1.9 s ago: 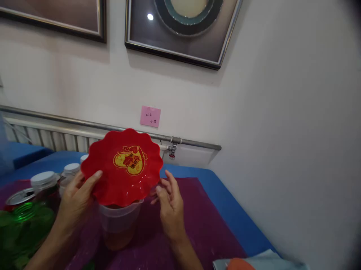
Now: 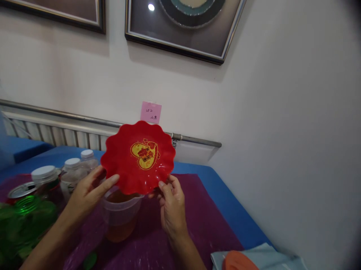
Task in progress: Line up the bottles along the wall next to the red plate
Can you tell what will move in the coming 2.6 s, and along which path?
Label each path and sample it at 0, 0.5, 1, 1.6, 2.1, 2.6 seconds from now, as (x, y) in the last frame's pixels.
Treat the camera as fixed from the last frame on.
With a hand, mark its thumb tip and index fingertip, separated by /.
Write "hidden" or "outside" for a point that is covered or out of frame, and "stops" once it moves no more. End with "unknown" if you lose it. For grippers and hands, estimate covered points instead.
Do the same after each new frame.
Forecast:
left hand: (121, 173)/(119, 165) (118, 168)/(118, 161) (113, 166)/(113, 158) unknown
right hand: (160, 181)/(161, 177) (153, 184)/(155, 182) (158, 179)/(159, 171) (162, 178)/(160, 170) (159, 180)/(162, 173) (156, 182)/(162, 172)

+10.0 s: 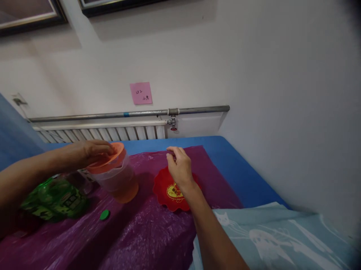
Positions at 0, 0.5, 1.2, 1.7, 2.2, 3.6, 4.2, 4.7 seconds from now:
right hand: (171, 154)/(164, 149) (169, 154)/(162, 150) (166, 156)/(160, 153) (136, 170)/(127, 156) (133, 178)/(120, 160) (133, 179)/(132, 162) (133, 183)/(128, 164) (153, 152)/(152, 151)

